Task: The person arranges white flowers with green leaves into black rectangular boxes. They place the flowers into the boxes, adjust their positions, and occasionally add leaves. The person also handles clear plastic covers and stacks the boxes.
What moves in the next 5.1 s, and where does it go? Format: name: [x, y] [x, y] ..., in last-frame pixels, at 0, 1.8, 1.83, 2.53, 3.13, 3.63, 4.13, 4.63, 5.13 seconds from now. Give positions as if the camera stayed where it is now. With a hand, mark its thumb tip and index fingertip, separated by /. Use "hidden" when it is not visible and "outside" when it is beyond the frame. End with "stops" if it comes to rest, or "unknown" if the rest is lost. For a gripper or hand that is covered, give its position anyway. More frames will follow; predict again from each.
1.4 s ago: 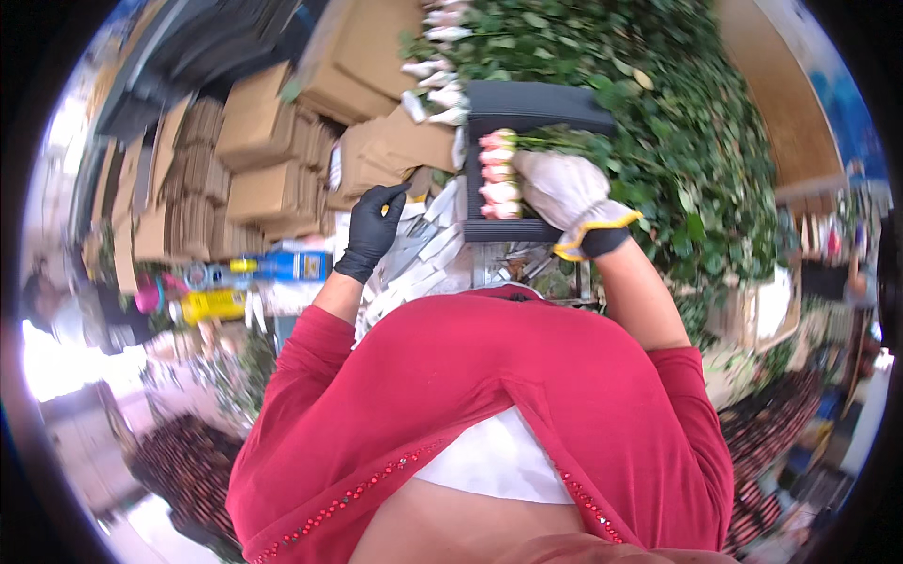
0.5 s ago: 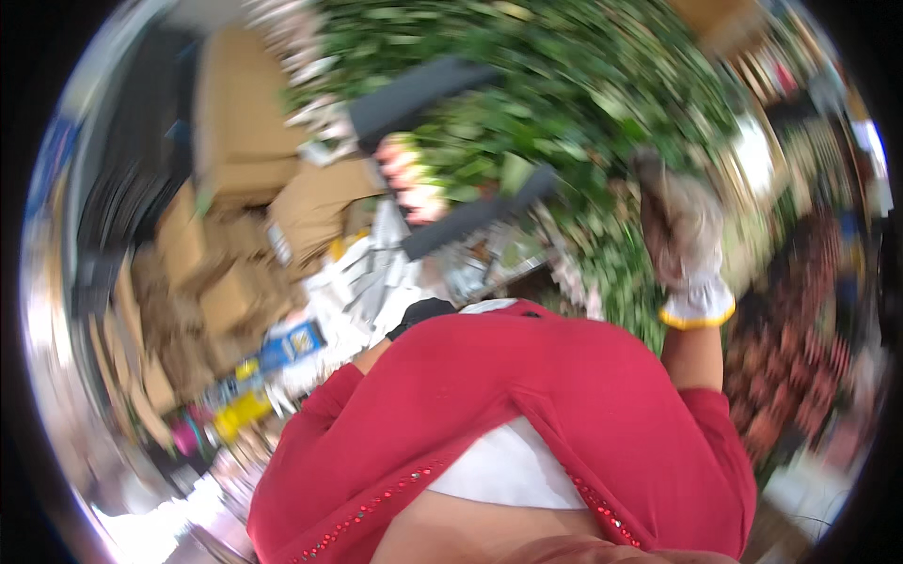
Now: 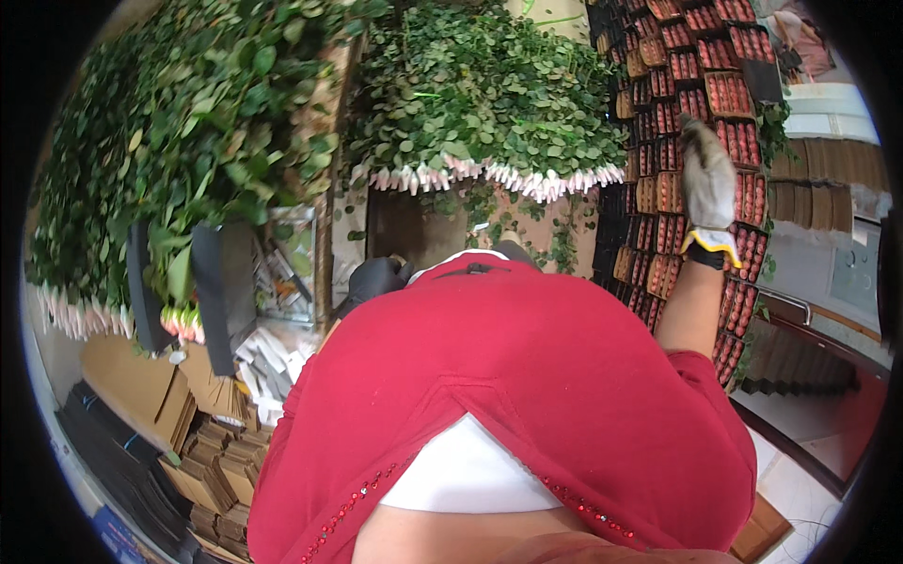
bundle of sleeved roses with green strap: [543, 113] [470, 106] [454, 100] [412, 106] [394, 109] stops
bundle of sleeved roses with green strap: hidden hidden hidden [574, 117] [568, 138] [528, 133] [510, 144] [552, 152] [505, 111]
left hand: [411, 266]/[400, 273] [443, 125]/[416, 99] [424, 123]/[398, 96] [410, 154]/[402, 128] [536, 223]/[535, 212] [517, 155]/[497, 156] [492, 173]/[491, 172] [546, 181]/[545, 171] [509, 152]/[494, 130]
right hand: [694, 148]/[689, 122] [545, 56]/[542, 54] [531, 54]/[527, 53] [569, 149]/[572, 149] [588, 138]/[600, 142] [582, 121]/[582, 119] [546, 149]/[548, 154] [581, 174]/[577, 178] [548, 131]/[542, 133]

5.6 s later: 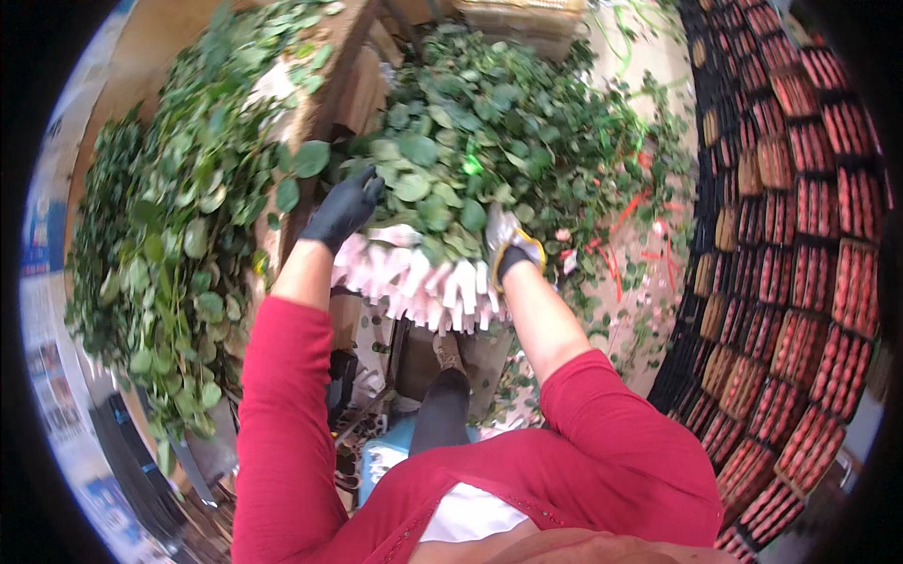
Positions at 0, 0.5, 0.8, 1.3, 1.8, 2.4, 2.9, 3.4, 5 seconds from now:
bundle of sleeved roses with green strap: [444, 169] [453, 161] [482, 169] [464, 167] [464, 167] [464, 167] [464, 167] [464, 167] [449, 163]
few loose rose stems: [600, 176] [600, 176] [600, 176] [588, 210] [651, 257] [638, 266] stops
left hand: [384, 184]/[373, 166] [399, 225]/[378, 196] [511, 277]/[509, 247] [481, 248]/[474, 214] [480, 246]/[463, 217] [481, 245]/[468, 215] [466, 252]/[458, 219] [453, 254]/[449, 221] [442, 258]/[437, 220]
right hand: [485, 213]/[491, 207] [557, 251]/[547, 265] [585, 300]/[588, 311] [583, 206]/[581, 208] [649, 279]/[650, 287] [543, 199]/[542, 203] [542, 193]/[535, 204] [585, 201]/[598, 190] [515, 119]/[514, 108]

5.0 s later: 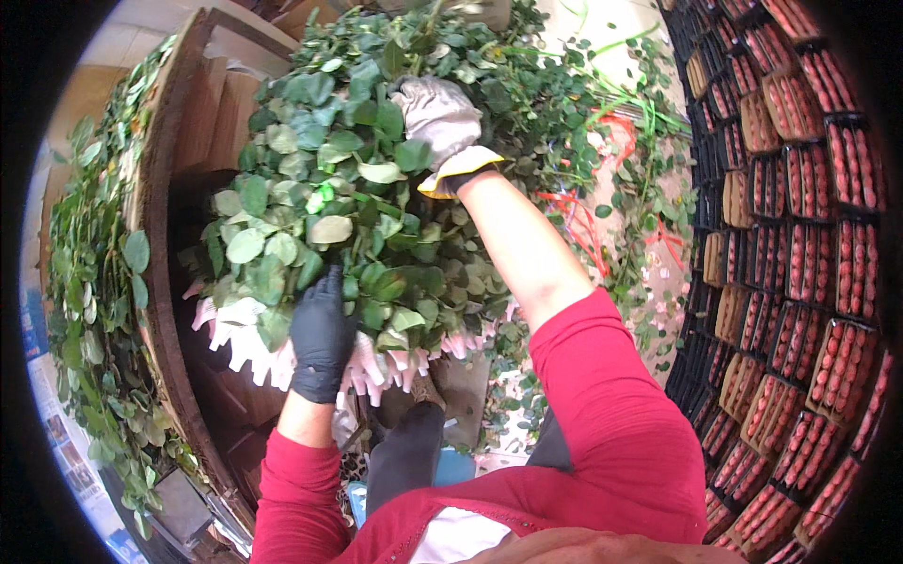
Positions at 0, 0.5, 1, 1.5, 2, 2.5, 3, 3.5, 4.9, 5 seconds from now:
bunch of pink roses with bare heads: hidden hidden hidden hidden hidden hidden [157, 537] [158, 518] [168, 503] [167, 505]
bundle of sleeved roses with green strap: [332, 190] [329, 205] [336, 185] [320, 210] [320, 210] [320, 210] hidden hidden hidden hidden
few loose rose stems: [642, 211] [642, 211] [642, 211] [642, 211] [565, 261] hidden hidden hidden hidden hidden
left hand: [349, 309]/[332, 265] [367, 309]/[357, 272] [352, 302]/[341, 261] [496, 456]/[502, 440] [485, 465]/[484, 445] [439, 526]/[440, 514] [191, 560]/[176, 553] [178, 513]/[155, 500] [191, 507]/[173, 495] [189, 507]/[170, 496]
right hand: [406, 109]/[406, 95] [441, 122]/[425, 124] [430, 133]/[424, 134] [620, 284]/[640, 278] [546, 309]/[563, 303] [634, 366]/[656, 342] [134, 501]/[143, 487] [162, 524]/[158, 514] [158, 490]/[157, 484] [156, 492]/[155, 486]

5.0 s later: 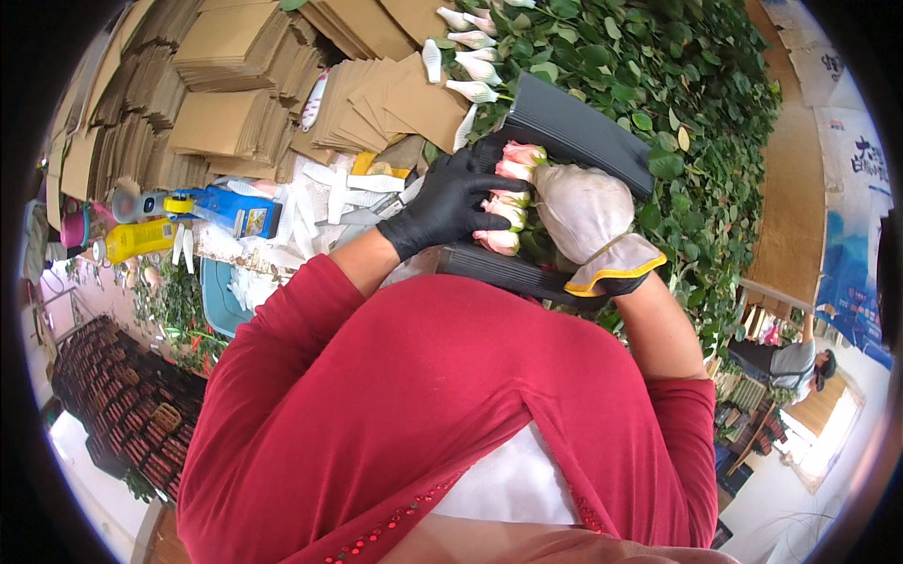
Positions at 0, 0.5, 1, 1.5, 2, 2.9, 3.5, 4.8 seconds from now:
black corrugated wrapper with clear plastic cover: [550, 190] [550, 190] [550, 190] [550, 190] [550, 190] [557, 211] [539, 200] [543, 200]
bunch of pink roses with bare heads: [529, 199] [537, 161] [499, 235] [506, 192] hidden hidden hidden hidden
small brown cardboard sheet: [430, 113] [417, 94] [530, 149] [541, 201] [520, 203] hidden hidden hidden
left hand: [503, 226]/[524, 186] [497, 229]/[507, 174] [505, 220]/[513, 187] [493, 223]/[516, 188] [494, 253]/[535, 201] [477, 212]/[511, 192] [502, 221]/[517, 184] [332, 270]/[318, 231]
right hand: [559, 201]/[562, 194] [392, 146]/[399, 133] [639, 156]/[593, 125] [561, 208]/[563, 204] [551, 203]/[568, 201] [510, 300]/[514, 267] [522, 213]/[541, 200] [508, 197]/[518, 148]

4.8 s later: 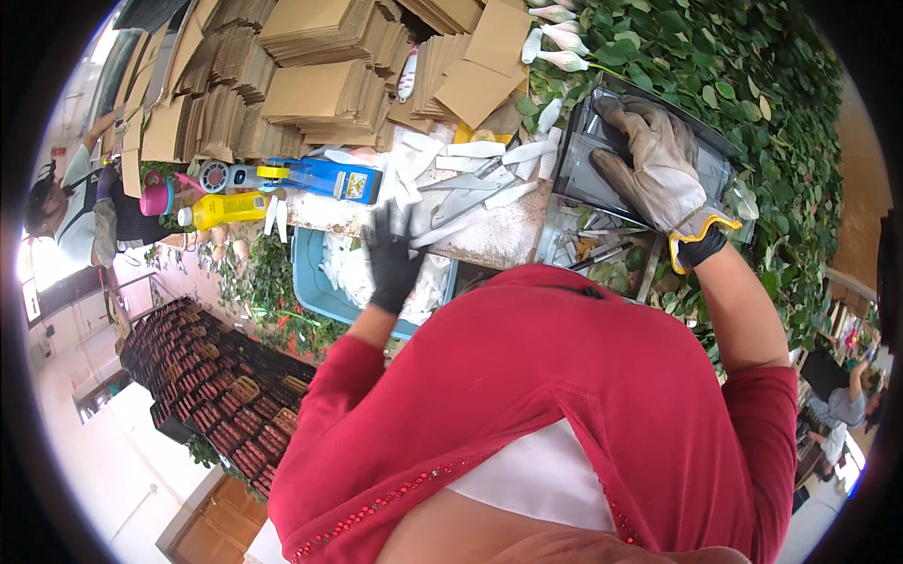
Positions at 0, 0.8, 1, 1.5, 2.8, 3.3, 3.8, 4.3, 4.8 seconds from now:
black corrugated wrapper with clear plastic cover: [642, 158] [655, 161] [653, 166] [654, 161] [644, 159] [632, 153] [622, 158] [631, 160] [644, 170]
silver stapler: hidden [550, 192] [525, 180] [530, 170] [563, 149] [529, 194] [547, 211] [528, 160] [539, 109]
left hand: [430, 242]/[416, 202] [522, 235]/[538, 142] [509, 226]/[520, 155] [497, 209]/[529, 151] [543, 191]/[543, 150] [506, 237]/[511, 179] [535, 228]/[541, 180] [498, 146]/[513, 125] [510, 104]/[531, 89]
right hand: [607, 157]/[611, 108] [604, 153]/[611, 124] [604, 153]/[613, 125] [606, 147]/[615, 124] [629, 127]/[620, 114] [638, 126]/[630, 117] [637, 131]/[626, 117] [638, 136]/[627, 121] [617, 148]/[610, 130]

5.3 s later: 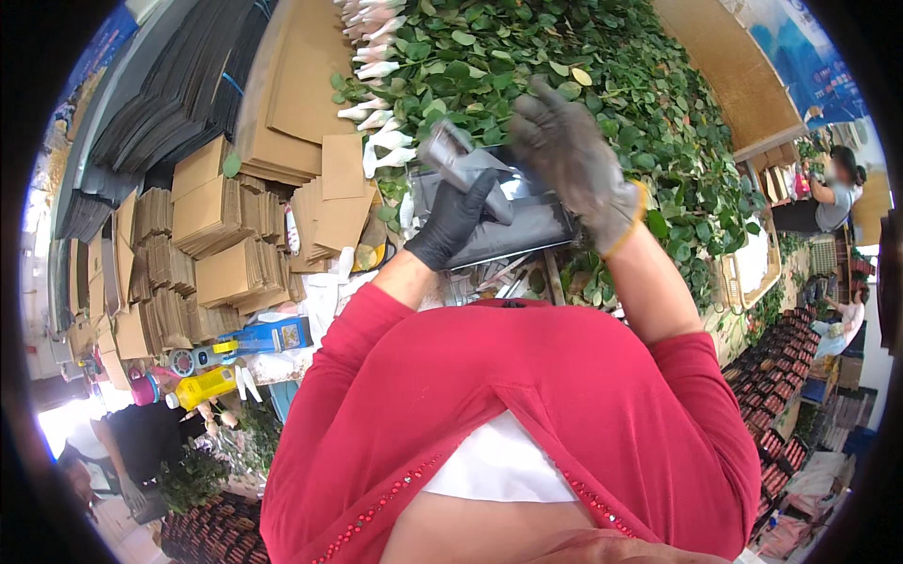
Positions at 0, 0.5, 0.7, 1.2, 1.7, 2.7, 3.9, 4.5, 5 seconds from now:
black corrugated wrapper with clear plastic cover: [494, 209] [488, 209] [488, 211] [486, 212] [493, 202] [490, 202] [490, 202] [490, 202] [455, 216]
silver stapler: [463, 169] [588, 207] [592, 212] [591, 212] [616, 175] [493, 327] hidden hidden hidden
handful of white foam bud sleeves: [325, 296] [325, 296] [325, 296] [325, 296] [325, 296] [314, 368] [307, 415] hidden hidden
left hand: [497, 188]/[493, 176] [516, 227]/[527, 187] [515, 229]/[532, 199] [515, 227]/[528, 203] [484, 207]/[494, 184] [360, 324]/[344, 307] [331, 335]/[322, 315] [513, 284]/[544, 250] [523, 158]/[510, 161]
right hand: [508, 137]/[504, 114] [624, 211]/[594, 171] [620, 224]/[604, 196] [613, 227]/[595, 206] [634, 204]/[625, 174] [522, 351]/[509, 339] [328, 310]/[317, 312] [534, 305]/[524, 295] [548, 275]/[539, 260]

